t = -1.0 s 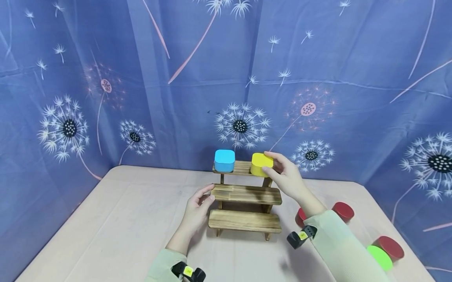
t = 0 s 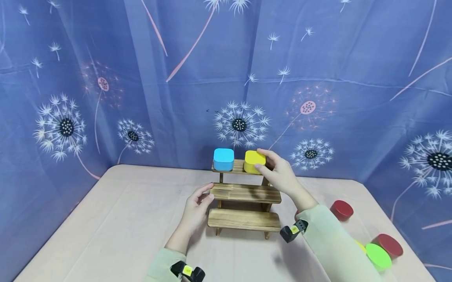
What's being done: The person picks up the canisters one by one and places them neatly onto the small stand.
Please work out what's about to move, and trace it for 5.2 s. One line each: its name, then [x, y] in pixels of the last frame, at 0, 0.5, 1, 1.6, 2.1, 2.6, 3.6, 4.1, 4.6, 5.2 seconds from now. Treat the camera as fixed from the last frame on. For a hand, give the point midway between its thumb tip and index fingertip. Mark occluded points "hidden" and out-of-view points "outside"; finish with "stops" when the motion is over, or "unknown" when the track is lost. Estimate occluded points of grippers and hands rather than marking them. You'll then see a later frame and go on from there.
yellow square canister: [361, 247] [361, 247] [361, 247] [361, 247] [361, 247] [361, 247] [361, 247] [361, 247] [361, 247] [350, 251]
right hand: [258, 157] [259, 156] [264, 158] [276, 165] [290, 172] [307, 180] [333, 203] [339, 214] [347, 224] [347, 234]

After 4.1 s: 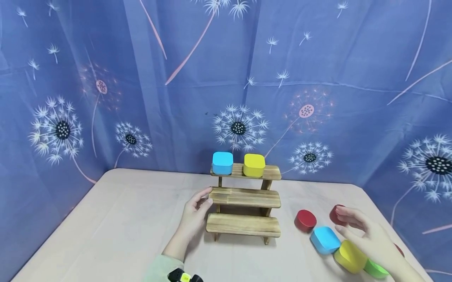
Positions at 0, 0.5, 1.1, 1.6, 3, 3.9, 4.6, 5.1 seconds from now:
yellow square canister: [350, 257] [350, 257] [353, 257] [351, 255] [358, 250] [358, 241] [349, 231] [346, 225]
right hand: [339, 218] [348, 229] [348, 238] [351, 247] [354, 245] [353, 235] [344, 223] [342, 218]

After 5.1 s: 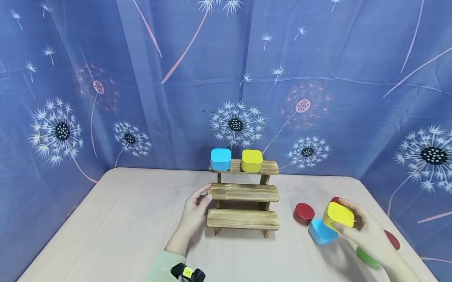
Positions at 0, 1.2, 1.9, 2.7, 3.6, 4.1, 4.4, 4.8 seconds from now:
yellow square canister: [338, 217] [321, 204] [312, 193] [303, 179] [291, 170] [284, 167] [281, 166] [277, 163]
right hand: [339, 211] [322, 201] [312, 189] [304, 175] [297, 166] [290, 163] [287, 161] [282, 158]

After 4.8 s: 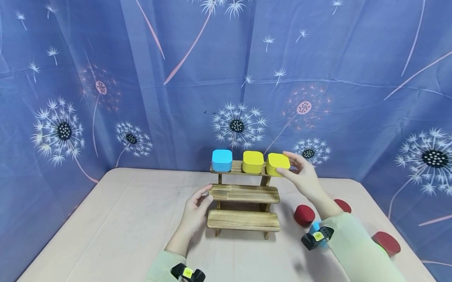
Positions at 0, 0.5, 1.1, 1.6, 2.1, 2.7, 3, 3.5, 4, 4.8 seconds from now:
yellow square canister: [278, 164] [274, 164] [271, 164] stops
right hand: [283, 160] [279, 159] [276, 159] [273, 159] [276, 158] [274, 158] [272, 157] [275, 157] [275, 157] [280, 159]

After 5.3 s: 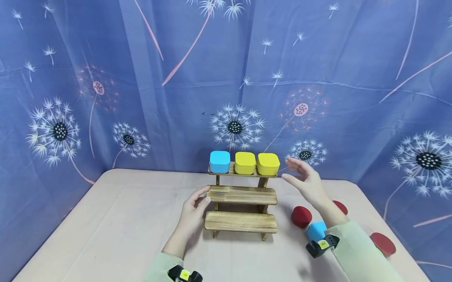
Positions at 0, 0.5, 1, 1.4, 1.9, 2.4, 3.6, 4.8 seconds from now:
red round canister: [302, 217] [302, 217] [302, 217] [302, 217] [302, 217] [302, 218] [301, 215] [299, 206]
right hand: [288, 166] [294, 176] [300, 189] [305, 200] [304, 206] [303, 210] [304, 212] [302, 201]

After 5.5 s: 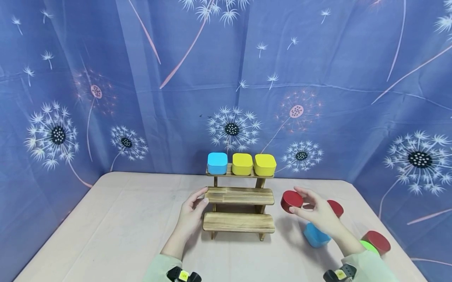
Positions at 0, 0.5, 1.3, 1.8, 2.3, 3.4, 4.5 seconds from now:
red round canister: [292, 202] [288, 199] [277, 197] [268, 195] [261, 195] [243, 195] [231, 195]
right hand: [295, 198] [291, 195] [281, 193] [271, 192] [264, 192] [246, 193] [233, 193]

